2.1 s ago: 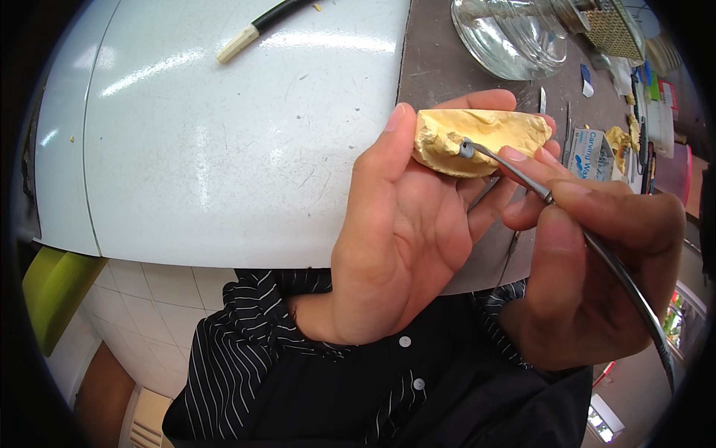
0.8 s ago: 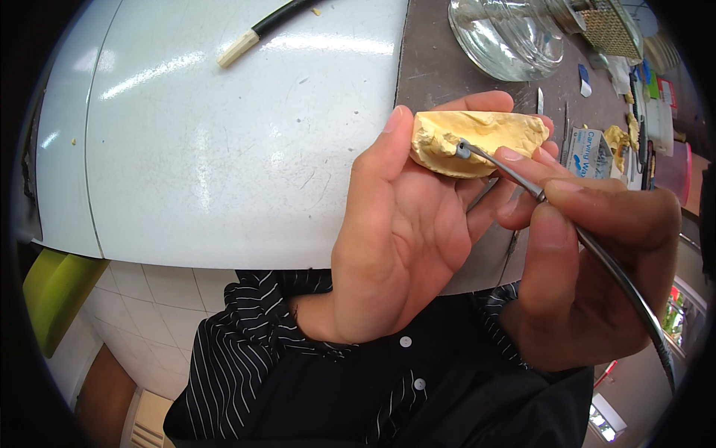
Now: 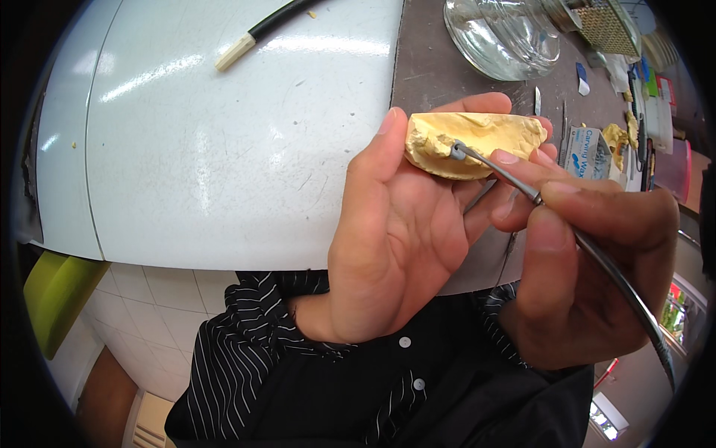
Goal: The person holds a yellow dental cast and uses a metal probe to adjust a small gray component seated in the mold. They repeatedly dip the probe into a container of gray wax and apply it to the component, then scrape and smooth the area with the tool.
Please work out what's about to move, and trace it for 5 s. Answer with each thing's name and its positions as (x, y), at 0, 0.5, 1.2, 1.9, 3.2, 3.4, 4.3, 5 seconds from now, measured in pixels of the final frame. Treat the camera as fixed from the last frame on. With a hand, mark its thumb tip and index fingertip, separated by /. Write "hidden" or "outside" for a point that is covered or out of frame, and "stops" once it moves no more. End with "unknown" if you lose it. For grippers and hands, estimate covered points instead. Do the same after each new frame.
yellow dental cast with gray wax tooth: (472, 142) (473, 142) (476, 161) (482, 166) (480, 194) (469, 214) (456, 209) (453, 215)
double-ended metal wax probe: (576, 234) (576, 234) (632, 261) (602, 264) (660, 112) (655, 108) (657, 111) (654, 117)
left hand: (372, 102)/(502, 102) (366, 103)/(504, 101) (370, 115)/(501, 111) (370, 116)/(517, 130) (432, 107)/(509, 175) (433, 109)/(511, 178) (420, 113)/(500, 169) (413, 119)/(498, 170)
right hand: (550, 210)/(569, 186) (566, 218)/(580, 188) (629, 264)/(633, 228) (579, 245)/(606, 229) (654, 81)/(639, 68) (650, 80)/(631, 65) (654, 83)/(636, 67) (649, 85)/(635, 72)

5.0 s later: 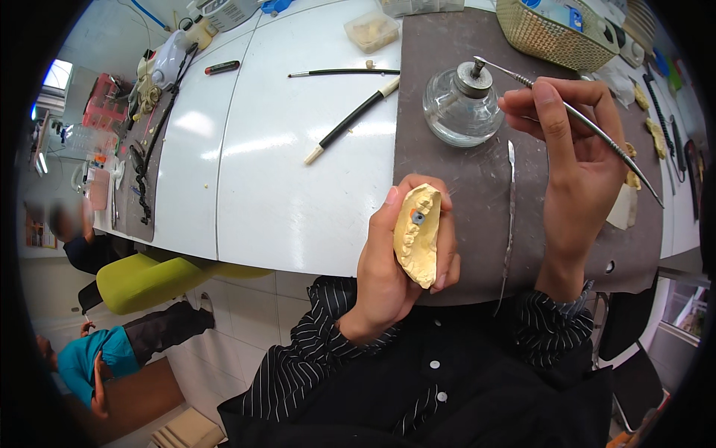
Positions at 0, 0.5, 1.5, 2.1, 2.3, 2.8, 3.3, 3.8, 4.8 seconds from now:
yellow dental cast with gray wax tooth: (417, 235) (416, 243) (471, 241) (471, 242) (470, 234) (448, 231) (447, 237) stops
double-ended metal wax probe: (574, 113) (579, 122) (648, 251) (649, 248) (652, 248) (606, 266) (535, 272) (529, 275) (525, 271)
left hand: (388, 186)/(446, 207) (385, 192)/(444, 216) (469, 211)/(463, 208) (469, 210)/(462, 210) (467, 203)/(463, 204) (429, 178)/(468, 206) stops
right hand: (551, 90)/(542, 88) (551, 96)/(543, 92) (625, 230)/(623, 230) (625, 229)/(624, 227) (632, 230)/(631, 227) (591, 265)/(589, 231) (515, 262)/(533, 239) (511, 275)/(525, 251) (504, 272)/(519, 251)

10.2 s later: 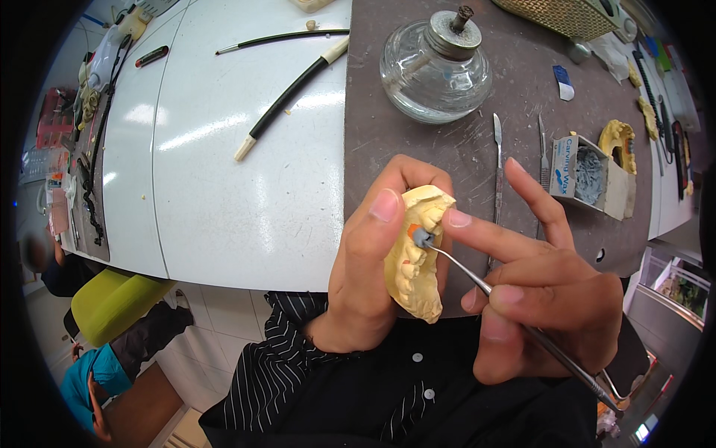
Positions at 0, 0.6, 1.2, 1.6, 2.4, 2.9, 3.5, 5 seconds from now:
yellow dental cast with gray wax tooth: (416, 253) (418, 253) (395, 233) (411, 252) stops
double-ended metal wax probe: (518, 320) (527, 318) (661, 163) (597, 137) (599, 121) (513, 319) (503, 314) (497, 317)
left hand: (382, 182)/(444, 199) (380, 180)/(448, 205) (370, 157)/(441, 206) (381, 169)/(453, 216) (375, 170)/(450, 215) (364, 169)/(443, 197) (370, 167)/(436, 206) (364, 169)/(434, 204)
right hand: (487, 313)/(504, 301) (490, 312)/(512, 293) (642, 142)/(639, 100) (580, 98)/(577, 86) (591, 90)/(578, 65) (486, 301)/(515, 283) (476, 296)/(508, 280) (468, 304)/(488, 292)

